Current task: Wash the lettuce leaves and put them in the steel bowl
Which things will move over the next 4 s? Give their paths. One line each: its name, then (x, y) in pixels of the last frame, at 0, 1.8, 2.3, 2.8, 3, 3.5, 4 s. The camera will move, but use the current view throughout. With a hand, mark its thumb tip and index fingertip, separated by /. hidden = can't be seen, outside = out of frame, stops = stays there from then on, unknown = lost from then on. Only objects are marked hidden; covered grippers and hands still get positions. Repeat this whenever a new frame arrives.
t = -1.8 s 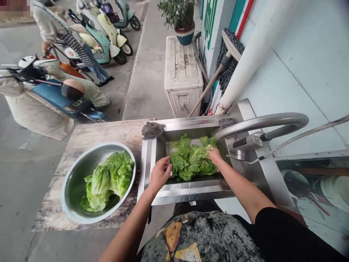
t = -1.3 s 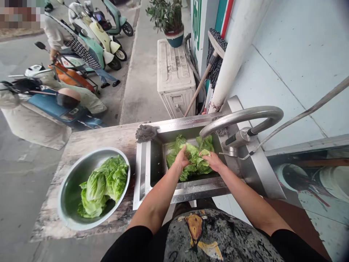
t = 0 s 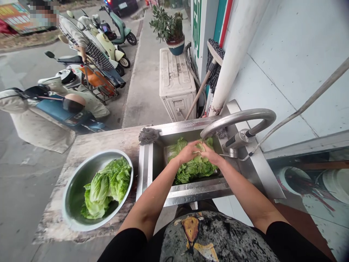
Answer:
bunch of green lettuce leaves: (196, 156) (174, 158) (192, 158) (198, 155) (197, 155) (196, 154) (196, 151)
left hand: (199, 154)/(202, 155) (167, 157)/(164, 156) (184, 158)/(185, 149) (199, 155)/(195, 152) (194, 154)/(192, 151) (196, 155)/(195, 147) (193, 150)/(192, 144)

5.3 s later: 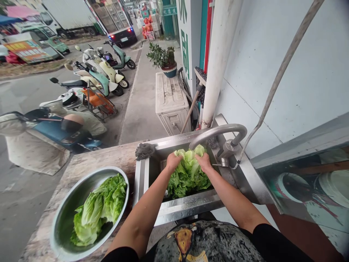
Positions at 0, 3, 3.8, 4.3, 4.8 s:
left hand: (184, 158)/(182, 155) (188, 161)/(188, 158) (197, 168)/(194, 163) (197, 165)/(193, 160) (197, 164)/(193, 156)

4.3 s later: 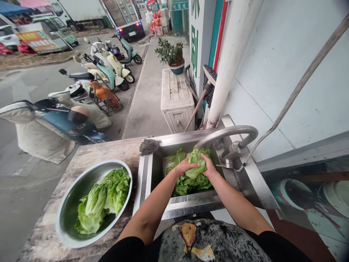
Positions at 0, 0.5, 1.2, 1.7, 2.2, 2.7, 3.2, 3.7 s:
bunch of green lettuce leaves: (196, 162) (197, 163) (200, 158) (183, 160) (78, 179) (103, 189) stops
bunch of pale-stemmed lettuce leaves: hidden hidden hidden hidden (177, 170) (178, 169) (185, 169) (193, 167)
left hand: (200, 165)/(196, 159) (200, 164)/(197, 156) (201, 161)/(197, 156) (182, 161)/(179, 155) (88, 187)/(74, 184) (107, 184)/(92, 172) (178, 162)/(174, 160) (197, 166)/(190, 158)

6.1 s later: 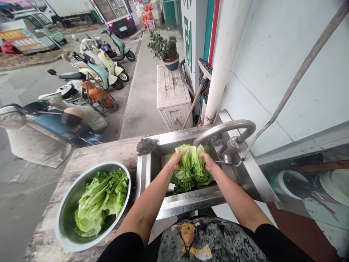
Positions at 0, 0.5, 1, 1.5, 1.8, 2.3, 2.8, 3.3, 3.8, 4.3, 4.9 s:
bunch of pale-stemmed lettuce leaves: (192, 162) (192, 163) (194, 160) (190, 158) (194, 160) (202, 163) (203, 163) (196, 160) (193, 160) stops
right hand: (198, 155)/(197, 155) (199, 151)/(198, 154) (201, 157)/(201, 152) (191, 173)/(188, 160) (199, 171)/(197, 159) (206, 174)/(207, 163) (206, 174)/(208, 162) (199, 159)/(199, 154) (197, 159)/(197, 155) (198, 154)/(197, 153) (197, 151)/(196, 149)

